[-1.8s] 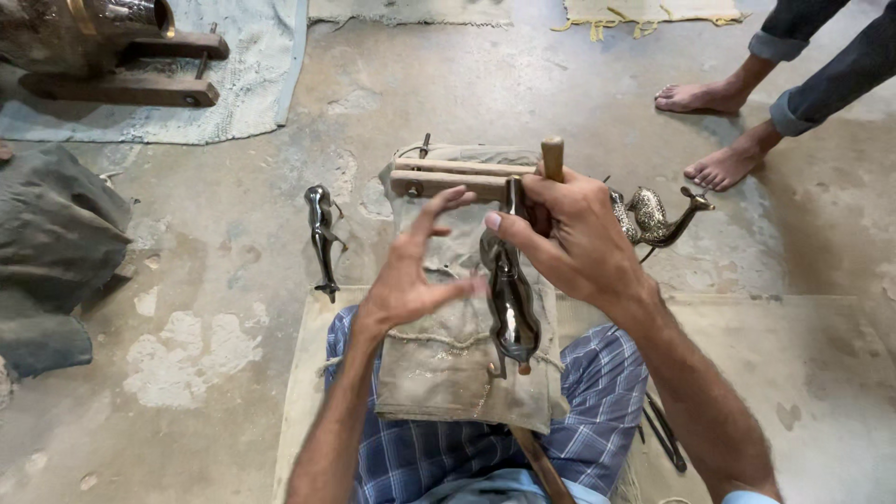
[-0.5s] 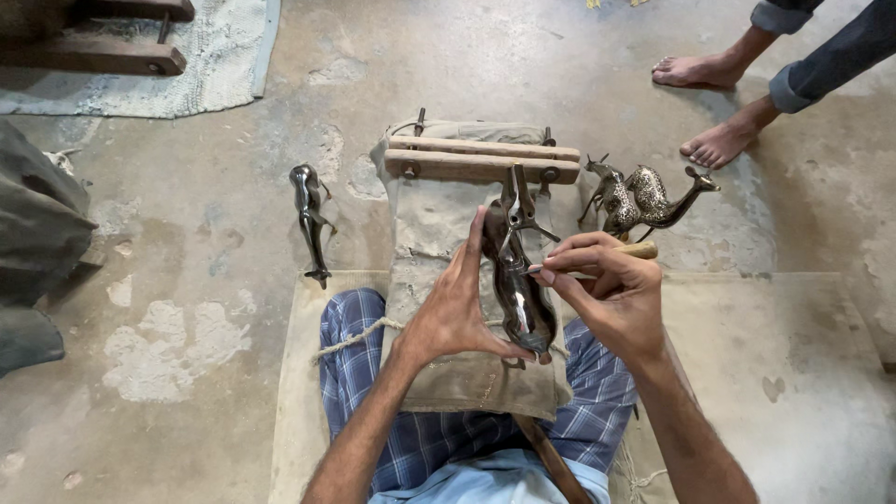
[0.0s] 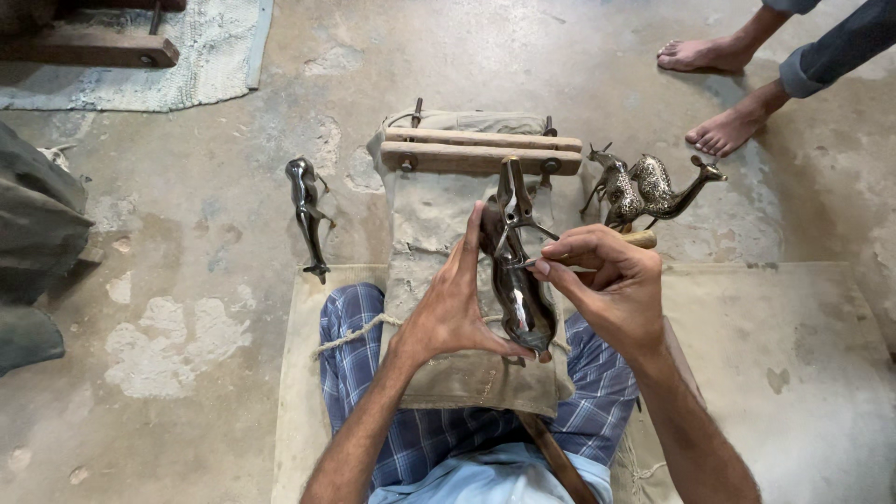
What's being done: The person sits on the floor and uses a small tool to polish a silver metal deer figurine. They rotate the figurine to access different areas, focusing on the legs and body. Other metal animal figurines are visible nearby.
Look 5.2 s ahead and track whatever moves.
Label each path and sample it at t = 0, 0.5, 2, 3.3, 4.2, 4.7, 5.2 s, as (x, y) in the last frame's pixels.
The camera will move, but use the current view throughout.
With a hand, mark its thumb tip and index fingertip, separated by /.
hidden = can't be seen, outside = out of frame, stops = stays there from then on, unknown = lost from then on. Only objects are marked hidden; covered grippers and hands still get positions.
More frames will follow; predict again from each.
small wooden-handled burnishing tool: (599, 251) (599, 249) (606, 276) (616, 295) (629, 306) (590, 256) (586, 251)
right hand: (544, 267)/(548, 252) (545, 265)/(548, 252) (551, 294)/(552, 284) (559, 313)/(560, 300) (567, 319)/(570, 315) (530, 272)/(528, 251) (526, 268)/(526, 246)

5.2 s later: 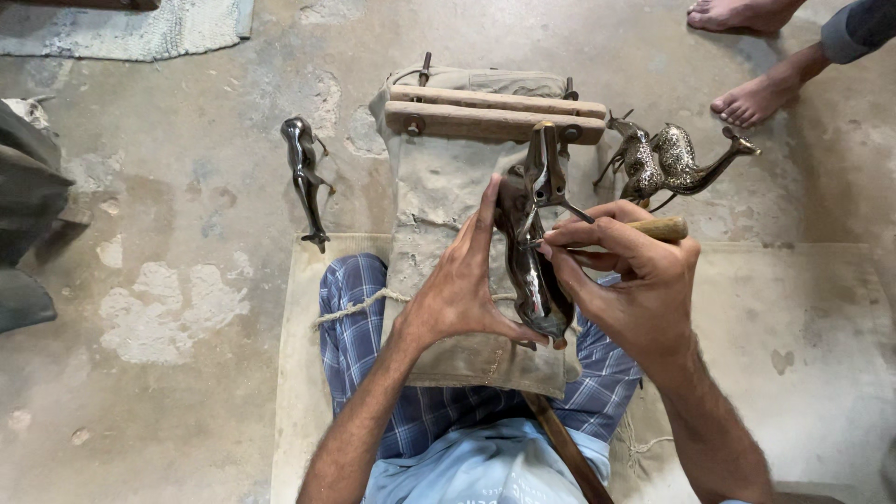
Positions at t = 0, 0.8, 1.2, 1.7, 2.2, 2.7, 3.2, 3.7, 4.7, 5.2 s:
small wooden-handled burnishing tool: (622, 235) (625, 246) (631, 259) (632, 267) (636, 276) (639, 298) (641, 308) (627, 243) (611, 234) (616, 230)
right hand: (551, 250)/(554, 227) (552, 259)/(553, 244) (553, 270)/(554, 255) (554, 282)/(556, 267) (557, 291)/(558, 275) (563, 313)/(563, 295) (565, 323)/(566, 310) (577, 259)/(581, 250) (565, 240)/(569, 229) (564, 242)/(569, 231)

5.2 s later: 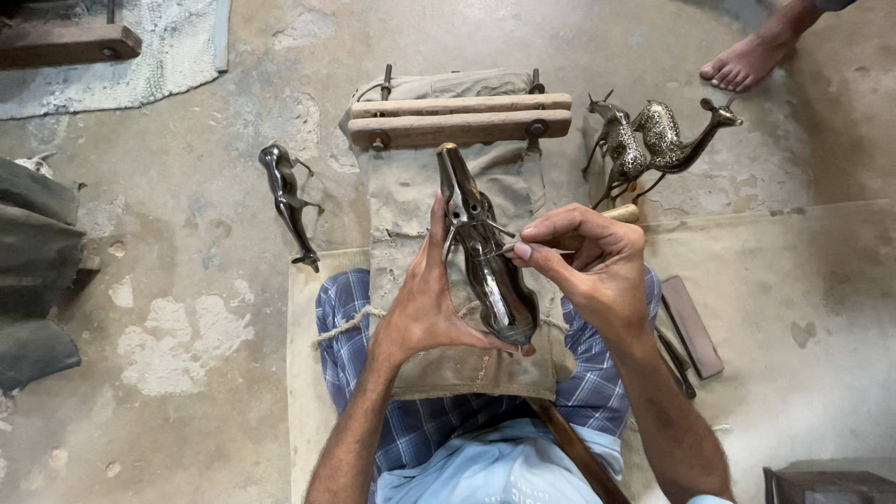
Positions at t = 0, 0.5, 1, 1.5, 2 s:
small wooden-handled burnishing tool: (577, 231) (583, 241) (593, 257) (594, 260) (611, 273)
left hand: (510, 354)/(433, 193) (509, 351)/(429, 193) (512, 351)/(431, 195) (514, 352)/(452, 199) (513, 352)/(450, 199)
right hand: (526, 249)/(529, 237) (527, 262)/(534, 253) (536, 277)/(542, 272) (542, 284)/(549, 276) (551, 298)/(556, 291)

